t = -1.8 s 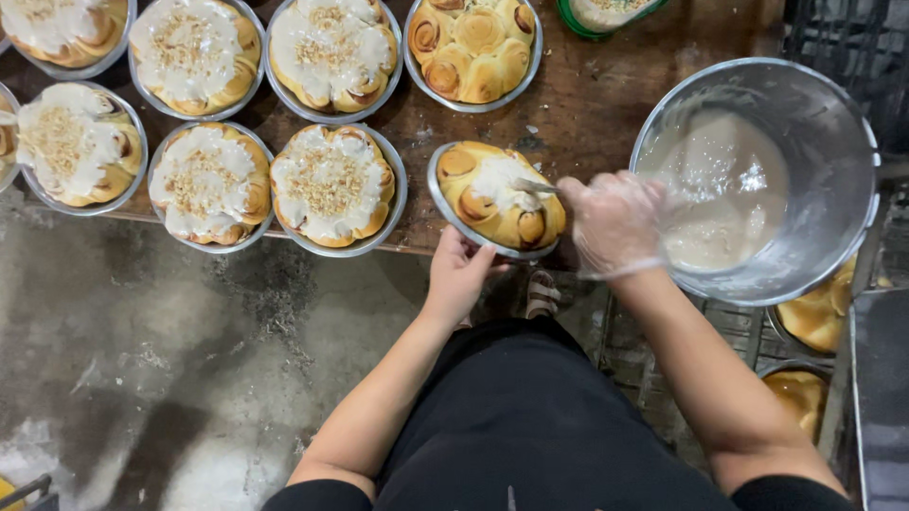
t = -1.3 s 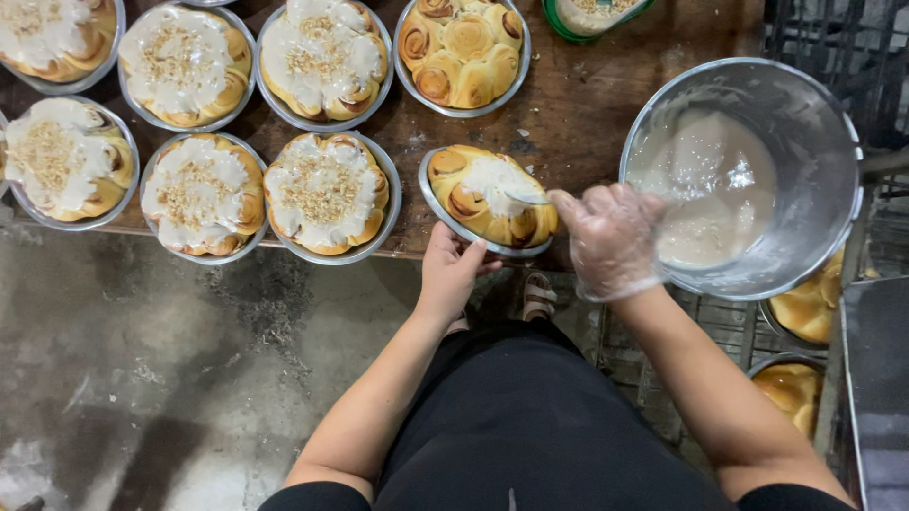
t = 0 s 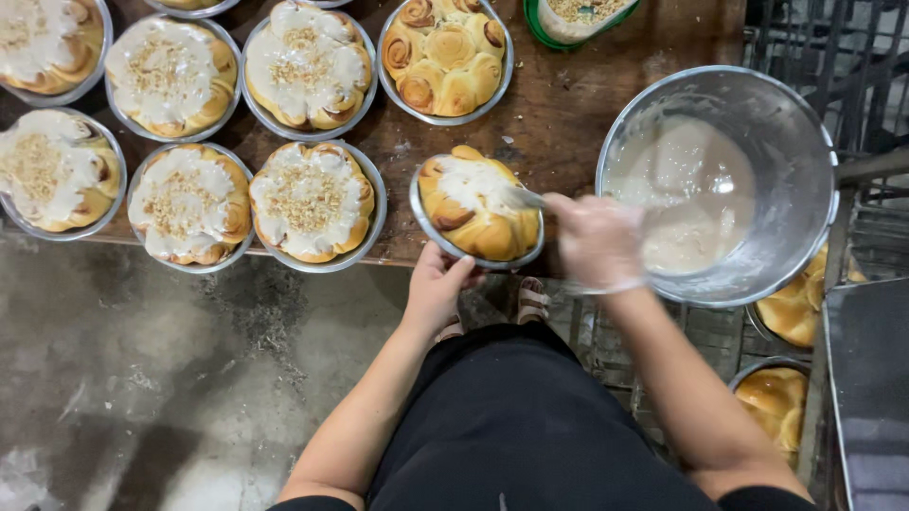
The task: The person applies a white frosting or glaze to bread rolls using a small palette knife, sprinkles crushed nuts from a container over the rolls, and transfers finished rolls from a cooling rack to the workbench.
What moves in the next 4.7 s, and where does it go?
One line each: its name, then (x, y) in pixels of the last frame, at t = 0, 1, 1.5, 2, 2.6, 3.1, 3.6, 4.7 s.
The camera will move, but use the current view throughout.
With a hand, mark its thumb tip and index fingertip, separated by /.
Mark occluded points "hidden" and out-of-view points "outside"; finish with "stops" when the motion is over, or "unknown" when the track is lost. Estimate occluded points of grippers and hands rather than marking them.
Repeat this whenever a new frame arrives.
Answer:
small metal palette knife: (528, 200) (529, 209) (578, 227) (617, 210) (523, 232) (515, 233) (569, 226) (502, 225)
left hand: (467, 257)/(466, 242) (470, 251)/(469, 241) (448, 249)/(450, 239) (454, 269)/(452, 264) (472, 247)/(472, 240) (490, 251)/(488, 248) (448, 247)/(449, 238) (469, 260)/(468, 245)
right hand: (559, 219)/(544, 209) (568, 228)/(549, 225) (610, 239)/(617, 267) (618, 226)/(612, 214) (558, 236)/(543, 235) (556, 253)/(537, 236) (618, 249)/(592, 233) (545, 229)/(527, 221)

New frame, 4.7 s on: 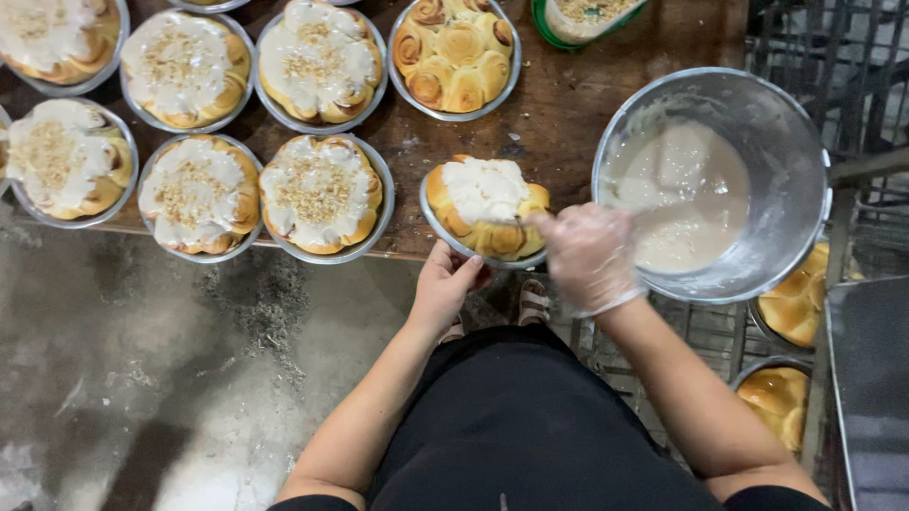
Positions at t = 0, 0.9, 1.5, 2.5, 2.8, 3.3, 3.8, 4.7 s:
round pan of frosted cinnamon rolls: (486, 210) (482, 201) (486, 212) (462, 194) (476, 198) (474, 204) (479, 201) (466, 203)
small metal palette knife: (511, 221) (525, 222) (510, 208) (625, 239) (571, 213) (527, 206) (525, 199) (636, 237)
left hand: (477, 256)/(476, 242) (469, 239)/(468, 233) (455, 248)/(457, 231) (452, 262)/(448, 249) (476, 255)/(470, 241) (484, 254)/(477, 247) (485, 254)/(478, 247) (432, 263)/(429, 249)
right hand: (554, 226)/(536, 218) (559, 240)/(538, 232) (545, 210)/(532, 212) (648, 253)/(637, 242) (601, 232)/(590, 220) (554, 219)/(540, 215) (557, 212)/(535, 199) (666, 257)/(650, 242)

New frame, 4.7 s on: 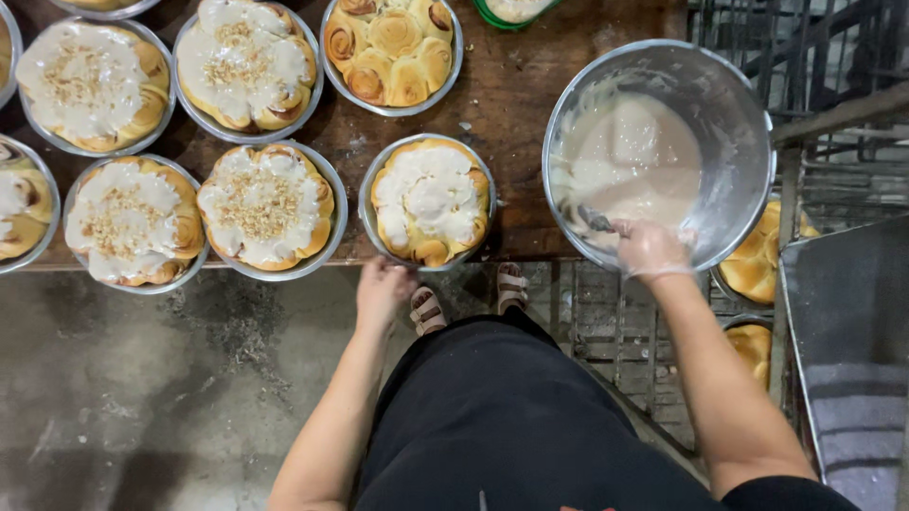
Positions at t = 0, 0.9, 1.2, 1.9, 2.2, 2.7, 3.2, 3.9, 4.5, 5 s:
round pan of frosted cinnamon rolls: (428, 202) (449, 209) (451, 207) (439, 204) (432, 203) (439, 203) (446, 201) (452, 196) (454, 196) (446, 200)
small metal palette knife: (598, 221) (481, 191) (462, 222) (592, 205) (597, 235) (507, 203) (464, 205) (482, 230) (489, 228) (586, 223)
left hand: (398, 266)/(394, 251) (449, 260)/(447, 254) (461, 257)/(458, 250) (404, 252)/(404, 241) (413, 272)/(411, 264) (440, 260)/(438, 250) (458, 250)/(454, 241) (460, 243)/(458, 235) (454, 244)/(451, 231) (420, 270)/(421, 260)
right hand: (627, 238)/(612, 225) (519, 205)/(507, 195) (492, 237)/(490, 229) (630, 228)/(607, 212) (627, 245)/(613, 238) (538, 213)/(527, 202) (500, 212)/(484, 203) (521, 249)/(500, 233) (532, 231)/(508, 231) (612, 234)/(601, 229)

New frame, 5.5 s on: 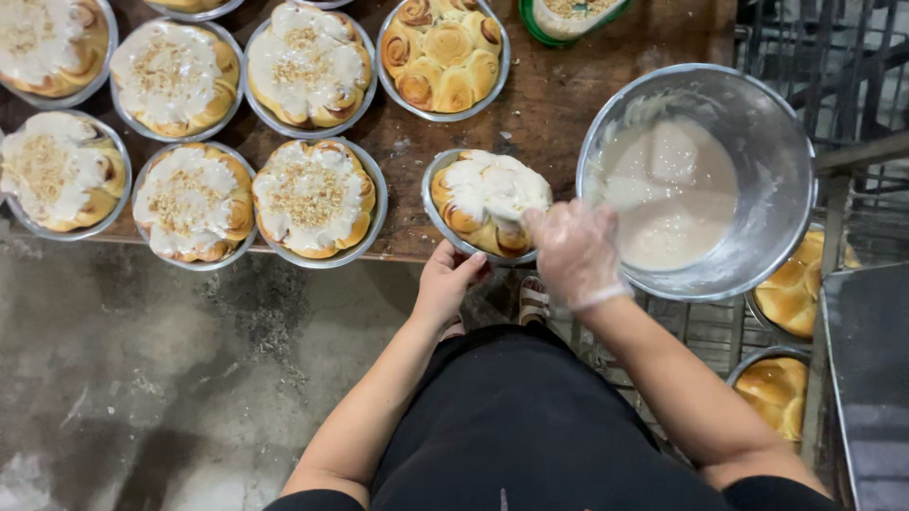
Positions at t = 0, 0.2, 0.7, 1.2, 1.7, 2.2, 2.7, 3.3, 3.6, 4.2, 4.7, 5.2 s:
round pan of frosted cinnamon rolls: (487, 206) (487, 205) (484, 205) (481, 207) (481, 215) (467, 198) (480, 199) (483, 202) (484, 203) (475, 202) (483, 200) (473, 199)
small metal palette knife: (511, 216) (526, 236) (521, 241) (521, 248) (518, 240) (602, 216) (513, 199) (511, 222) (502, 212) (519, 217) (526, 225) (603, 218)
left hand: (480, 254)/(480, 246) (480, 255)/(478, 249) (481, 253)/(479, 250) (470, 245)/(469, 240) (451, 248)/(451, 239) (422, 256)/(417, 240) (469, 256)/(466, 243) (475, 248)/(474, 236) (479, 246)/(477, 235) (461, 239)/(459, 230) (457, 235)/(458, 223) (429, 257)/(426, 244)
right hand: (532, 222)/(533, 224) (546, 239)/(532, 232) (556, 244)/(538, 237) (570, 264)/(544, 251) (550, 251)/(534, 237) (617, 235)/(625, 225) (548, 211)/(538, 207) (536, 249)/(518, 226) (531, 226)/(515, 210) (561, 236)/(535, 222) (571, 238)/(542, 226) (634, 239)/(623, 225)

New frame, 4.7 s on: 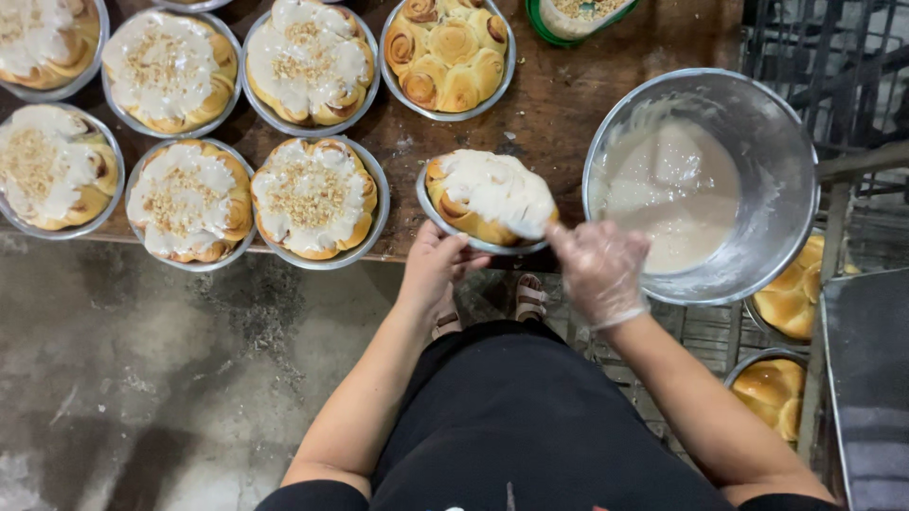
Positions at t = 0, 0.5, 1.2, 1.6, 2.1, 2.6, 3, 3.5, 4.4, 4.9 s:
round pan of frosted cinnamon rolls: (487, 200) (477, 199) (484, 195) (495, 198) (489, 202) (473, 198) (453, 192) (446, 199) (466, 145) (451, 138)
small metal palette knife: (533, 227) (607, 220) (516, 233) (505, 235) (703, 245) (692, 228) stops
left hand: (461, 235)/(463, 223) (431, 257)/(428, 243) (470, 243)/(468, 235) (491, 246)/(490, 234) (462, 254)/(462, 242) (441, 247)/(443, 221) (436, 262)/(423, 236) (440, 273)/(424, 251) (444, 226)/(438, 205) (430, 229)/(421, 201)
right hand: (577, 242)/(548, 229) (638, 242)/(627, 228) (545, 248)/(530, 229) (540, 243)/(522, 229) (731, 273)/(734, 260) (713, 157)/(706, 147) (604, 2)/(596, 2) (588, 2)/(578, 6) (447, 84)/(441, 84) (459, 126)/(427, 130)

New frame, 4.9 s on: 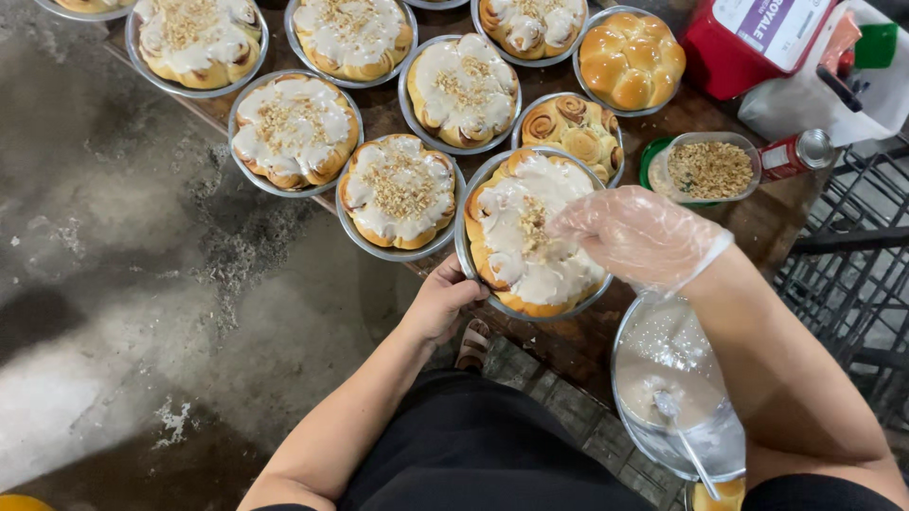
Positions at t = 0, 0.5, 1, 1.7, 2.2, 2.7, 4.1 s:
round pan of frosted cinnamon rolls: (535, 233) (537, 233) (536, 231) (531, 221) (554, 237) (530, 225) (468, 224)
round pan of unfrosted cinnamon rolls: (568, 138) (568, 138) (568, 138) (568, 138) (568, 138) (568, 138) (556, 170)
left hand: (481, 291)/(489, 265) (477, 293)/(483, 265) (480, 295)/(487, 263) (473, 293)/(473, 264) (493, 295)/(498, 267) (479, 289)/(484, 258) (413, 293)/(413, 264)
right hand: (585, 241)/(558, 227) (635, 199)/(598, 171) (703, 146)/(698, 143) (681, 169)/(683, 166) (600, 187)/(590, 171) (609, 209)/(556, 198) (580, 218)/(599, 203)

